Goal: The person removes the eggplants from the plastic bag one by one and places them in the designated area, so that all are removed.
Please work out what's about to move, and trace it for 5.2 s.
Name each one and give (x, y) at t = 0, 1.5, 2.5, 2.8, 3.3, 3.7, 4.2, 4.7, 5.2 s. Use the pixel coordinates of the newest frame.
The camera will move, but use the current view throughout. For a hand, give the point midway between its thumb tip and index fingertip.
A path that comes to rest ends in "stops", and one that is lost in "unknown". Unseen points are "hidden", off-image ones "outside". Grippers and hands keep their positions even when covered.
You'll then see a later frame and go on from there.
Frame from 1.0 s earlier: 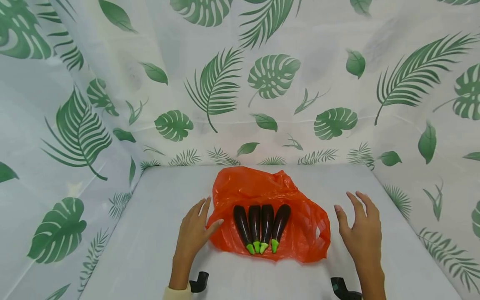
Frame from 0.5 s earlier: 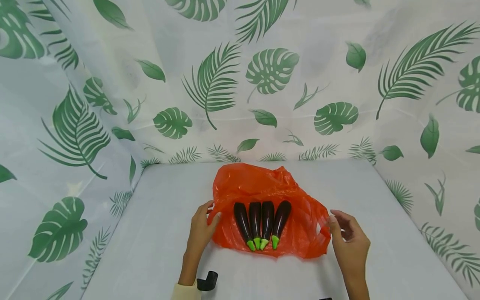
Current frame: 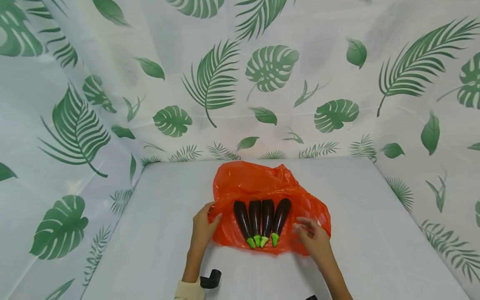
dark purple eggplant with green stem: (281, 219) (279, 219) (281, 219) (281, 218) (282, 219) (285, 222) (280, 230) (296, 215) (341, 191)
right hand: (302, 220) (286, 222) (288, 219) (289, 218) (291, 218) (292, 220) (286, 228) (304, 211) (347, 189)

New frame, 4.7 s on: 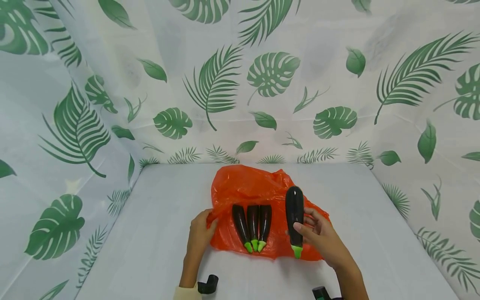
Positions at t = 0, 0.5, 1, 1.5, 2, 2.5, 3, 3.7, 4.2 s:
dark purple eggplant with green stem: (295, 219) (340, 195) (350, 199) (337, 211) (332, 209) (334, 208) (333, 205) stops
right hand: (303, 215) (346, 194) (359, 196) (345, 208) stops

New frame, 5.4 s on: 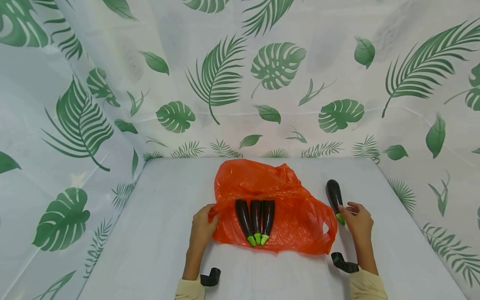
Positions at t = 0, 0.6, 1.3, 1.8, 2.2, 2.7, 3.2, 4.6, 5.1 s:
right hand: (352, 204) (343, 196) (289, 221) (286, 217) (282, 215) (277, 216) (276, 218) (278, 218) (284, 222)

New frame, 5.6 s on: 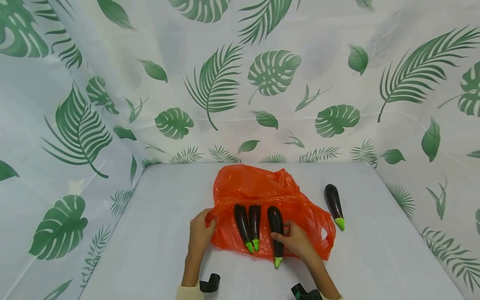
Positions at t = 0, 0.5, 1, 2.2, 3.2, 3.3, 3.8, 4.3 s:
dark purple eggplant with green stem: (277, 233) (269, 242) (280, 229) (363, 203) (350, 207) (350, 207) (344, 206) (345, 205)
right hand: (284, 231) (277, 237) (288, 223) (372, 200) (362, 204) (361, 204) (357, 202) (357, 203)

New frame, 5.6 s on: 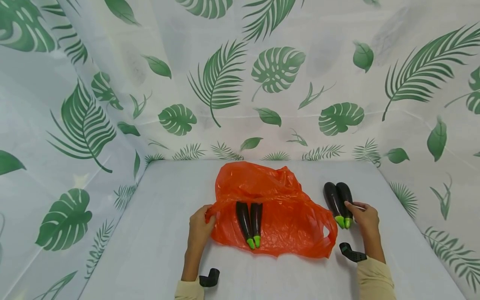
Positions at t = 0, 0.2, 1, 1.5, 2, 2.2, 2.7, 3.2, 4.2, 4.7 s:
right hand: (359, 202) (360, 202) (379, 189) (353, 197) (289, 228) (283, 222) (275, 224) (272, 222) (265, 222) (264, 221)

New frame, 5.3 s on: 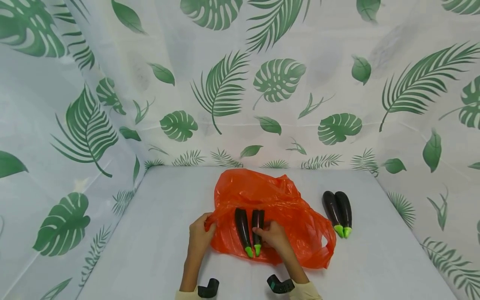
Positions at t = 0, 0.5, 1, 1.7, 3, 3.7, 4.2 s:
dark purple eggplant with green stem: (258, 230) (259, 230) (261, 231) (265, 237) (319, 204) (375, 207) (362, 214)
right hand: (266, 229) (268, 227) (267, 227) (271, 237) (324, 207) (383, 208) (373, 217)

